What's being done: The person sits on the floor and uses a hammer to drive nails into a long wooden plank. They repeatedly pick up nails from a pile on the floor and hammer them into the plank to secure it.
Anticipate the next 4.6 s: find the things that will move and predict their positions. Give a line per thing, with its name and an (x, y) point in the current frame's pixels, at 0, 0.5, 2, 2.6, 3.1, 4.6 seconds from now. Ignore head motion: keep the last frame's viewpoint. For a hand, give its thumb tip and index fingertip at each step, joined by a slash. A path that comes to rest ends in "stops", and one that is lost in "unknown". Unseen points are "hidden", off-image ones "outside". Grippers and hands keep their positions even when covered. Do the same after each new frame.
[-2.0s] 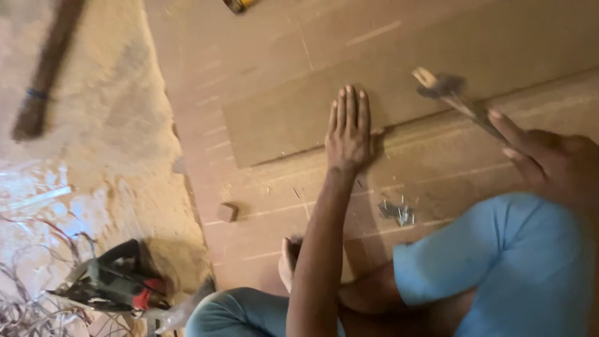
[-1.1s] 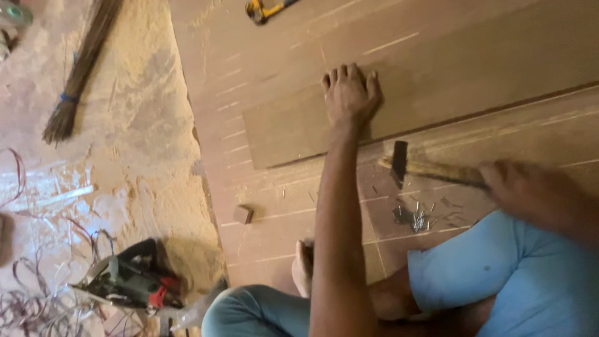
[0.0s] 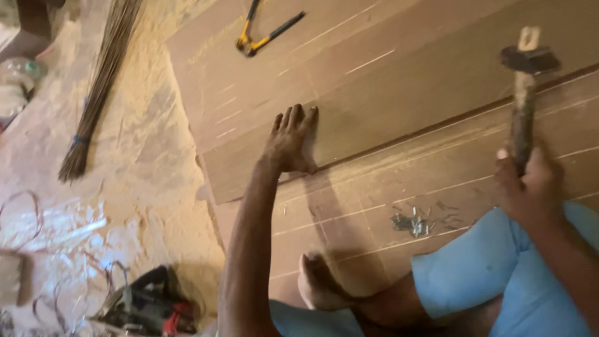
wooden-handled hammer: (524, 101) (529, 93) (516, 93) (505, 96) (529, 84) (362, 168)
long wooden plank: (402, 98) (338, 137) stops
left hand: (313, 173)/(312, 105) (329, 175)/(325, 148) (397, 203)/(396, 206) (386, 195)/(386, 197) (335, 168)/(338, 162) (342, 158)/(322, 147)
right hand: (498, 158)/(510, 167) (504, 144)/(516, 149) (500, 143)/(502, 141) (488, 142)/(493, 140) (503, 130)/(508, 147) (399, 210)/(379, 173)

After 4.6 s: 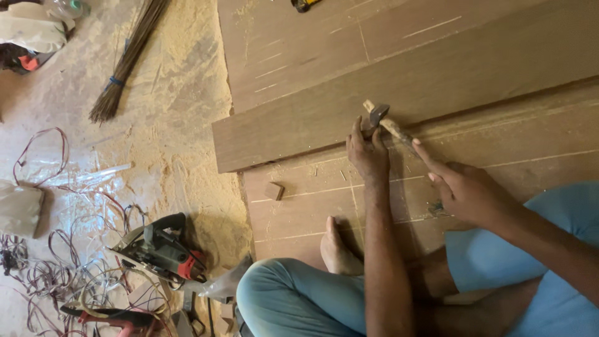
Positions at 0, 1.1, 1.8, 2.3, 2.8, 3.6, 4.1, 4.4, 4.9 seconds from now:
wooden-handled hammer: (401, 134) (466, 106) (445, 162) (446, 149) (394, 127) (396, 120) (402, 110) (394, 122) (413, 108)
left hand: (375, 131)/(358, 116) (377, 141)/(350, 105) (375, 138)/(353, 104) (377, 136)/(355, 102) (378, 133)/(349, 102) (377, 128)/(347, 94) (375, 131)/(346, 100) stops
right hand: (432, 180)/(418, 139) (480, 156)/(486, 112) (477, 163)/(459, 152) (489, 155)/(463, 149) (440, 168)/(417, 125) (453, 160)/(426, 126) (443, 153)/(429, 116) (462, 157)/(433, 128) (462, 148)/(446, 122)

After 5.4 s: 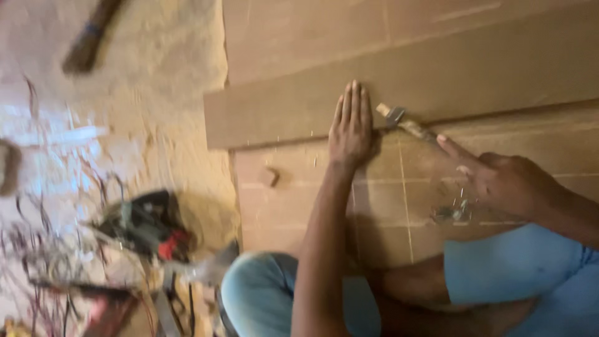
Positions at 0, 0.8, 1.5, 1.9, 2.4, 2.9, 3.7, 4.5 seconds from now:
wooden-handled hammer: (416, 130) outside outside outside outside outside (501, 140) (481, 144)
small metal nail: hidden hidden hidden hidden (454, 182) (445, 127) (442, 127) (439, 130)
left hand: (376, 127)/(360, 85) (381, 137)/(376, 113) (462, 220)/(468, 206) (471, 211)/(477, 208) (451, 180)/(457, 177) (440, 126)/(442, 122) (440, 128)/(429, 109) (433, 132)/(417, 108)
right hand: (459, 184)/(444, 133) (572, 127)/outside (592, 127)/outside (590, 123)/outside (598, 119)/outside (584, 121)/outside (514, 208)/(531, 158) (505, 209)/(511, 156)

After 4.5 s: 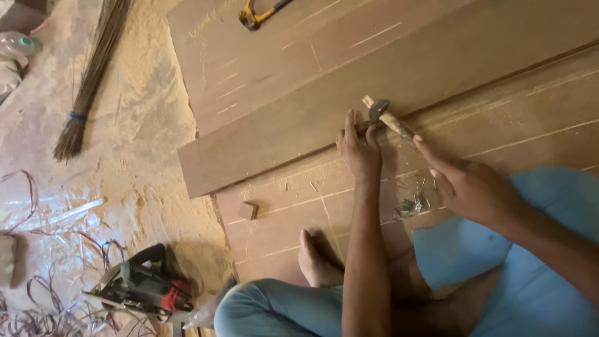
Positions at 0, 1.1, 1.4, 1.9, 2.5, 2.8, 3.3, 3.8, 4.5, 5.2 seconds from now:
wooden-handled hammer: (398, 128) (433, 131) (428, 139) (413, 102) (387, 118) (409, 123) (388, 119) (402, 98) (473, 58) (523, 48)
left hand: (371, 127)/(350, 110) (369, 132)/(345, 74) (369, 130)/(347, 80) (367, 128)/(345, 84) (367, 123)/(336, 77) (367, 121)/(335, 75) (367, 127)/(335, 79) (364, 121)/(331, 73) (373, 131)/(346, 97) (404, 169)/(398, 154)
right hand: (434, 177)/(421, 133) (473, 117)/(438, 133) (479, 137)/(441, 144) (446, 149)/(439, 105) (435, 170)/(418, 128) (437, 168)/(421, 150) (427, 171)/(415, 132) (441, 159)/(434, 119) (460, 114)/(489, 65) (491, 101)/(541, 49)

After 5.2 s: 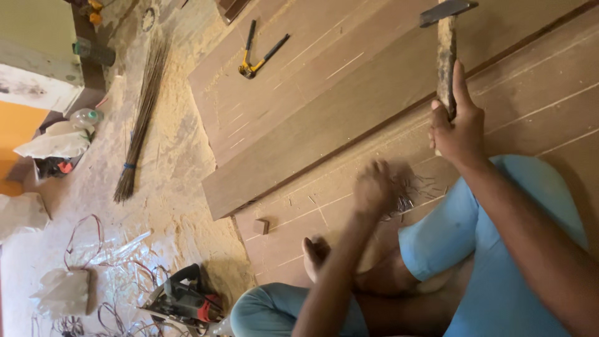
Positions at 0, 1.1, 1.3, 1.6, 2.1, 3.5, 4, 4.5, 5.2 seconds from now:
wooden-handled hammer: (446, 61) (459, 64) (457, 63) (454, 63) (462, 71) (456, 69) (448, 67) (427, 72) (402, 110)
small metal nail: hidden hidden hidden hidden hidden hidden (377, 141) (385, 114) (387, 115)
left hand: (391, 177)/(383, 165) (391, 189)/(393, 184) (390, 184)/(391, 181) (402, 184)/(395, 181) (381, 183)/(382, 181) (401, 185)/(397, 175) (375, 143)/(376, 140) (383, 117)/(384, 115) (388, 120)/(369, 104)
right hand: (434, 105)/(460, 60) (442, 101)/(473, 58) (439, 100)/(471, 58) (437, 101)/(467, 58) (444, 104)/(475, 61) (440, 102)/(469, 57) (436, 106)/(463, 59) (425, 118)/(441, 73) (433, 161)/(423, 120)

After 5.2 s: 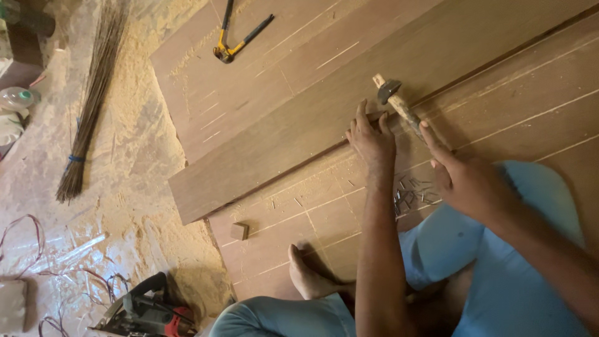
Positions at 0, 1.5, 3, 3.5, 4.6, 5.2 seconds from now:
wooden-handled hammer: (404, 112) (534, 78) hidden (567, 77) (557, 108) (556, 107)
left hand: (384, 119)/(363, 102) (385, 129)/(368, 99) (369, 132)/(351, 100) (371, 124)/(351, 96) (372, 125)/(355, 94) (372, 125)/(356, 94)
right hand: (436, 167)/(428, 124) (561, 134)/(565, 94) (489, 136)/(476, 122) (504, 100)/(499, 132) (538, 97)/(525, 132) (536, 97)/(527, 133)

